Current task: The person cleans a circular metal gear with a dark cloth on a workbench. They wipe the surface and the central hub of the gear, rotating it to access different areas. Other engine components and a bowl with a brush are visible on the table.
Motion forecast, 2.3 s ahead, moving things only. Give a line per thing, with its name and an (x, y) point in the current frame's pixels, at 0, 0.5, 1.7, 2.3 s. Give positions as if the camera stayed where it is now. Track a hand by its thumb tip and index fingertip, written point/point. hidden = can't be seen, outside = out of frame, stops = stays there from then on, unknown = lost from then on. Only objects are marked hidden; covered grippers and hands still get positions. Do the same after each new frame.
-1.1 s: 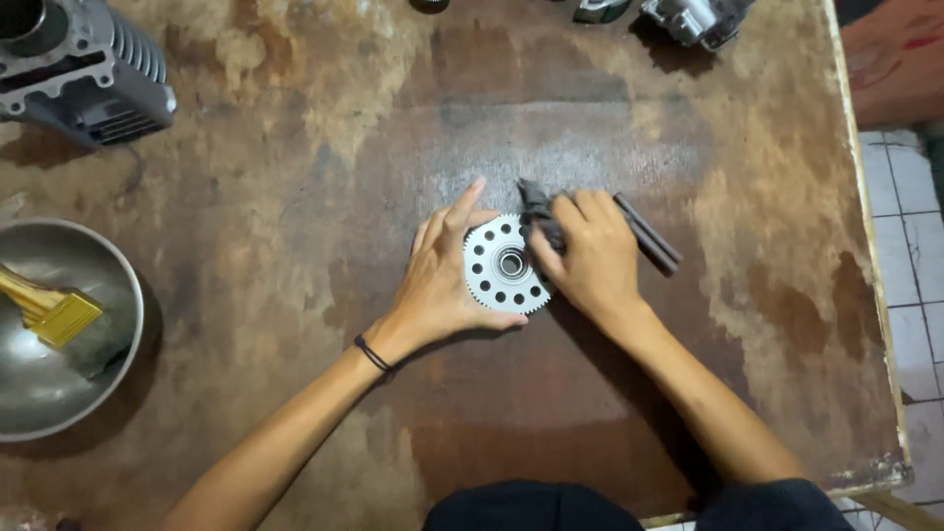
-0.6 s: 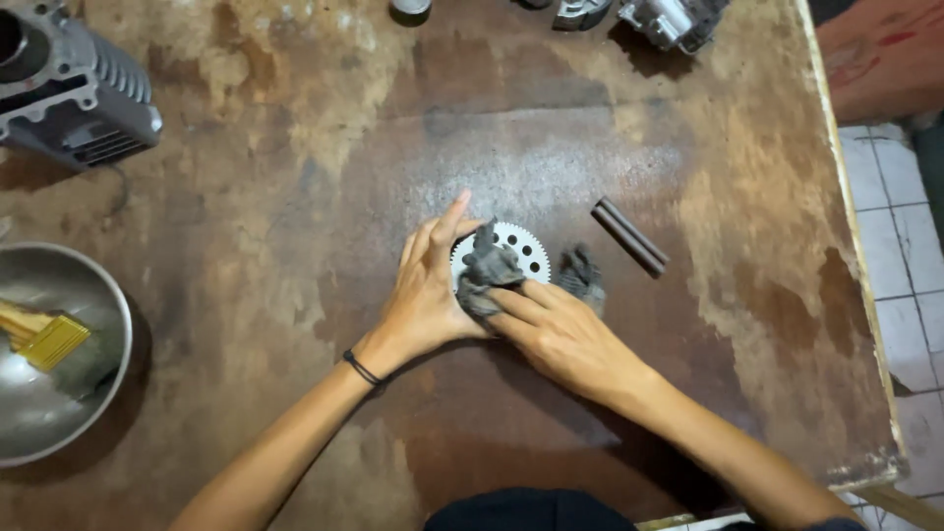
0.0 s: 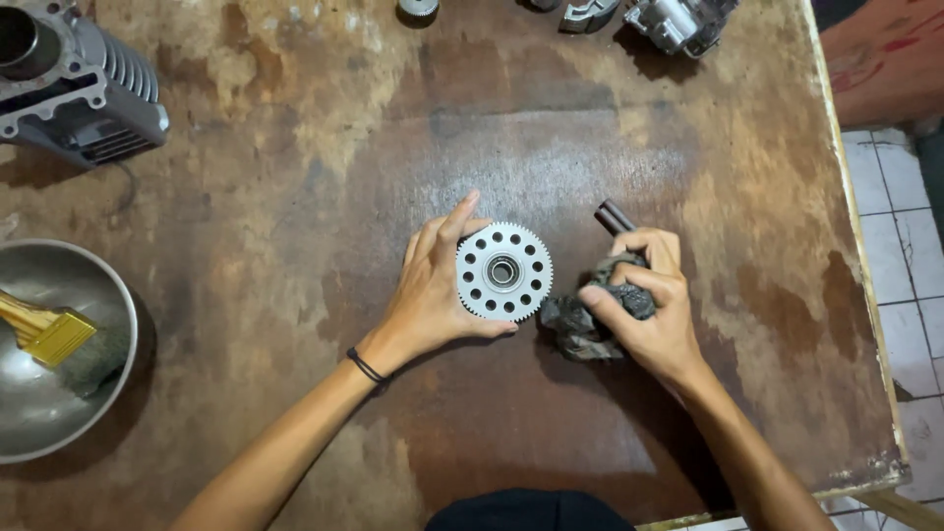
dark grey cloth: (597, 310) (565, 276) (514, 262) (516, 258)
right hand: (587, 283)/(606, 284) (543, 281)/(562, 252) (497, 272)/(492, 234) (494, 290)/(468, 247)

